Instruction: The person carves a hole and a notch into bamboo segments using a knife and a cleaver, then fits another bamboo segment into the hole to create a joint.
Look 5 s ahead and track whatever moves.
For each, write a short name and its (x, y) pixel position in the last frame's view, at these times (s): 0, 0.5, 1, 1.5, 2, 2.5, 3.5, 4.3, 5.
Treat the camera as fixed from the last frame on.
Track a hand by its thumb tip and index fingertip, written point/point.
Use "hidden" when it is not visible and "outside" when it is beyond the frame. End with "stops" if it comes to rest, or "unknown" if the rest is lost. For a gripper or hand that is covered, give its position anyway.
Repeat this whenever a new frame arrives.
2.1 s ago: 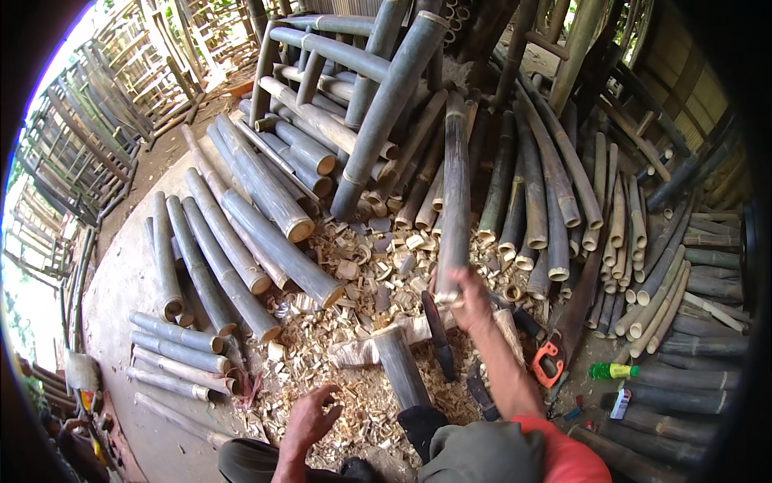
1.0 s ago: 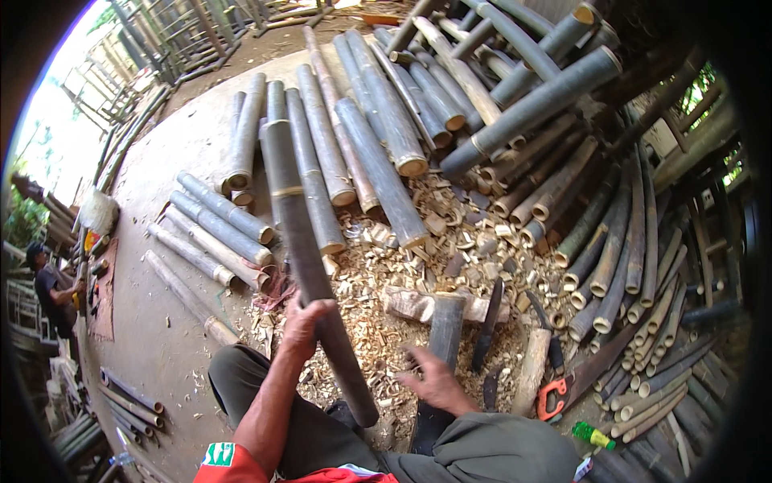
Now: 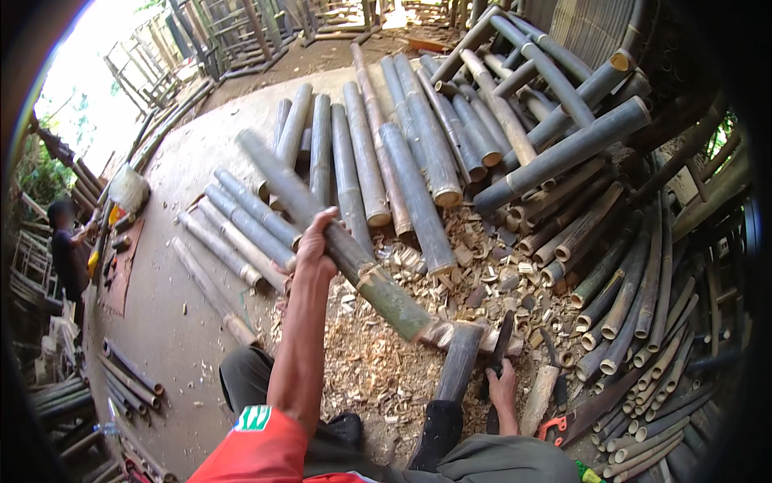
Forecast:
long dark green bamboo pole: (334, 239) (392, 235) (433, 291) (420, 284) (423, 283) (575, 377) (560, 380) (328, 276) (325, 297)
black-handled cleaver: (498, 356) (507, 368) (492, 377) (487, 377) (481, 378) (510, 345) (506, 341) (553, 364) (456, 271)
pale frayed bamboo mallet: (538, 401) (538, 401) (538, 401) (538, 401) (538, 401) (538, 401) (538, 401) (538, 401) (534, 417)
left hand: (325, 212)/(340, 215) (420, 255)/(394, 246) (434, 291)/(435, 282) (429, 301)/(417, 282) (443, 290)/(433, 277) (579, 386)/(591, 336) (583, 381)/(592, 354) (346, 285)/(320, 273) (429, 292)/(423, 297)
right hand: (491, 371)/(498, 367) (508, 367)/(497, 364) (490, 375)/(488, 375) (481, 379)/(474, 376) (475, 386)/(469, 384) (485, 392)/(493, 368) (495, 357)/(500, 347) (548, 370)/(542, 378) (525, 429)/(550, 423)

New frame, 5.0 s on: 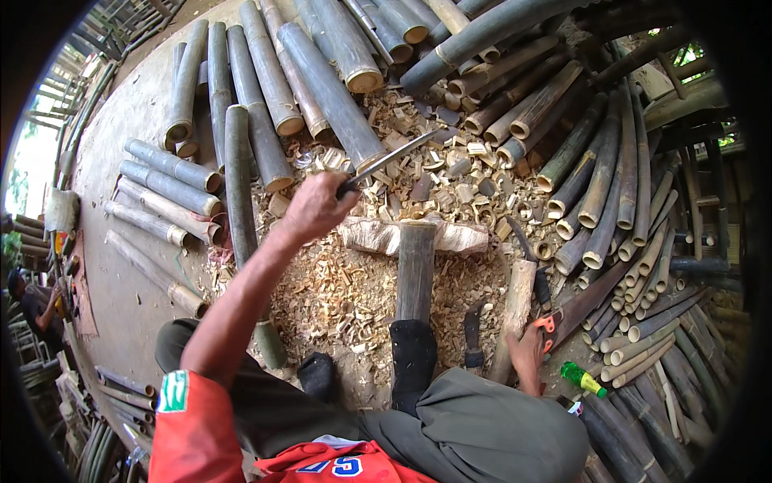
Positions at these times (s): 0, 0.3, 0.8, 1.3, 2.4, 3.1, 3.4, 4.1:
black-handled cleaver: (384, 162) (387, 204) (394, 219) (391, 220) (381, 221) (393, 220) (384, 222) (395, 224)
pale frayed bamboo mallet: (514, 319) (517, 321) (538, 272) (511, 261) (578, 212) (518, 188) (580, 145) (493, 209)
left hand: (354, 194)/(350, 201) (369, 217)/(350, 212) (383, 222)/(344, 221) (379, 222)/(342, 222) (371, 226)/(342, 224) (384, 231)/(355, 223) (372, 231)/(343, 225) (379, 233)/(350, 229)
right hand: (506, 333)/(532, 323) (499, 353)/(519, 339) (519, 327)/(520, 299) (508, 330)/(512, 277) (558, 292)/(572, 219) (502, 260)/(530, 215) (577, 225)/(572, 146) (490, 284)/(507, 239)

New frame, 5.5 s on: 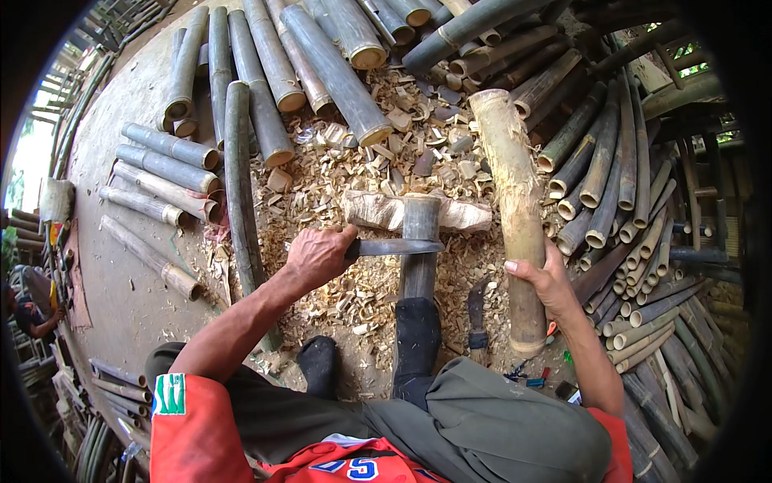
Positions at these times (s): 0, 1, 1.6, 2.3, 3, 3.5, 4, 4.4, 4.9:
black-handled cleaver: (384, 248) (380, 245) (379, 241) (385, 239) (381, 235) (394, 197) stops
pale frayed bamboo mallet: (520, 220) (450, 290) (452, 279) (440, 310) (531, 175) (527, 205) (517, 201) (504, 192) (484, 182)
left hand: (352, 249)/(342, 241) (340, 239)/(335, 242) (337, 239)/(335, 238) (340, 233)/(339, 229) (365, 242)/(358, 233) (381, 204)/(349, 203) stops
right hand: (512, 265)/(515, 233) (496, 274)/(483, 256) (492, 280)/(477, 254) (486, 273)/(477, 251) (519, 235)/(534, 193) (517, 256)/(520, 226) (508, 265)/(514, 221) (494, 265)/(515, 212) (477, 248)/(503, 201)

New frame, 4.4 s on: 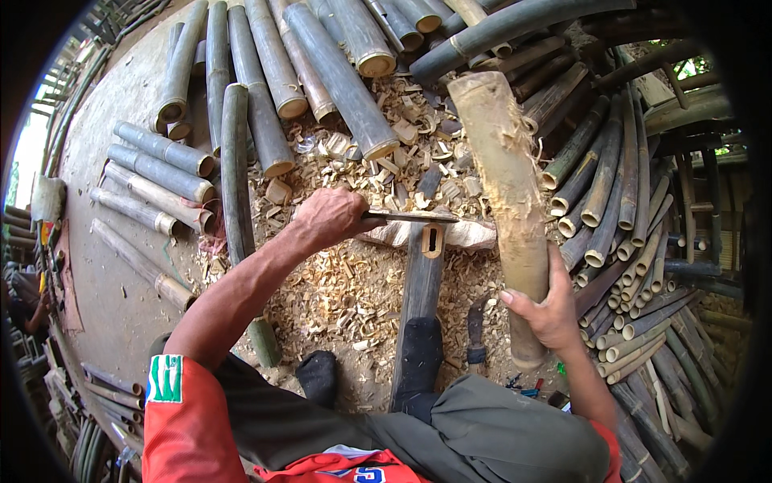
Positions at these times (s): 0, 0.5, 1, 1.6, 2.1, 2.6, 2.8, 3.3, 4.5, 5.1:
black-handled cleaver: (398, 216) (401, 217) (398, 219) (390, 219) (393, 221) (393, 260) (391, 264) (384, 258) (386, 246) (370, 155)
pale frayed bamboo mallet: (516, 220) (497, 209) (469, 247) (510, 218) (529, 216) (528, 240) (506, 237) (469, 271) (479, 252) (482, 228)
left hand: (383, 225)/(349, 221) (382, 224)/(351, 220) (386, 225)/(358, 219) (375, 229)/(345, 220) (373, 232)/(348, 234) (360, 268)/(349, 249) (354, 271)/(343, 260) (345, 250)/(337, 253) (343, 245)/(340, 243) (371, 212)/(366, 210)
right hand: (503, 295)/(525, 239) (487, 277)/(514, 228) (478, 286)/(497, 241) (512, 284)/(512, 231) (531, 287)/(518, 244) (522, 290)/(517, 262) (502, 290)/(509, 248) (498, 282)/(486, 253) (499, 259)/(491, 239) (521, 263)/(528, 223)

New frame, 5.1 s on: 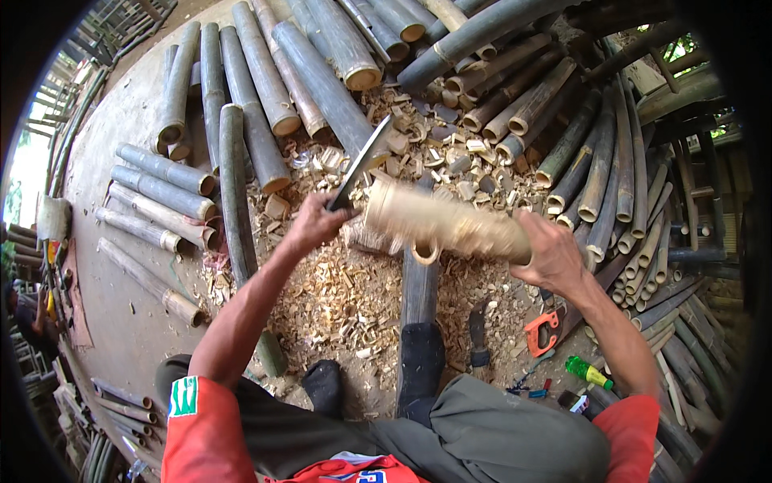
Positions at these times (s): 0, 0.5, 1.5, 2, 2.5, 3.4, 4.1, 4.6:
black-handled cleaver: (357, 167) (377, 215) (376, 233) (375, 232) (377, 258) (393, 237) (391, 236) (375, 267)
pale frayed bamboo mallet: (470, 231) (510, 224) (463, 263) (469, 236) (481, 231) (487, 268) (472, 271) (488, 246)
left hand: (361, 222)/(357, 221) (365, 235)/(336, 240) (357, 240)/(326, 239) (355, 239)/(325, 239) (365, 260)/(336, 257) (378, 246)/(350, 248) (377, 248)/(346, 248) (343, 276)/(331, 264)
right hand: (511, 262)/(515, 221) (504, 278)/(514, 227) (464, 292)/(475, 234) (464, 273)/(476, 217) (478, 273)/(488, 213) (485, 293)/(502, 244) (465, 296)/(483, 258) (482, 289)/(490, 245)

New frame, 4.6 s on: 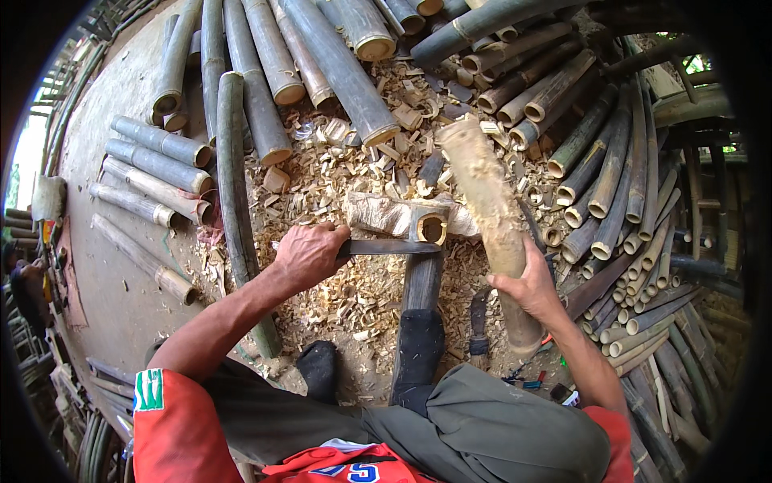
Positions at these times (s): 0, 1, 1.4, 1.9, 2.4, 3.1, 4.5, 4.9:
black-handled cleaver: (380, 248) (377, 239) (372, 229) (373, 214) (375, 214) (389, 244) (396, 240) (369, 214)
pale frayed bamboo mallet: (501, 235) (461, 255) (461, 249) (470, 236) (477, 239) (464, 235) (479, 263) (478, 284)
left hand: (346, 255)/(334, 242) (334, 236)/(330, 233) (341, 229)/(333, 229) (363, 221)/(328, 218) (361, 223)/(328, 217) (364, 248)/(355, 236) (350, 233)/(345, 234) (373, 219)/(362, 228)
right hand: (492, 279)/(503, 234) (476, 261)/(463, 238) (476, 258)/(468, 226) (471, 289)/(487, 240) (474, 276)/(492, 231) (486, 279)/(494, 228) (506, 263)/(492, 237) (513, 285)/(498, 253)

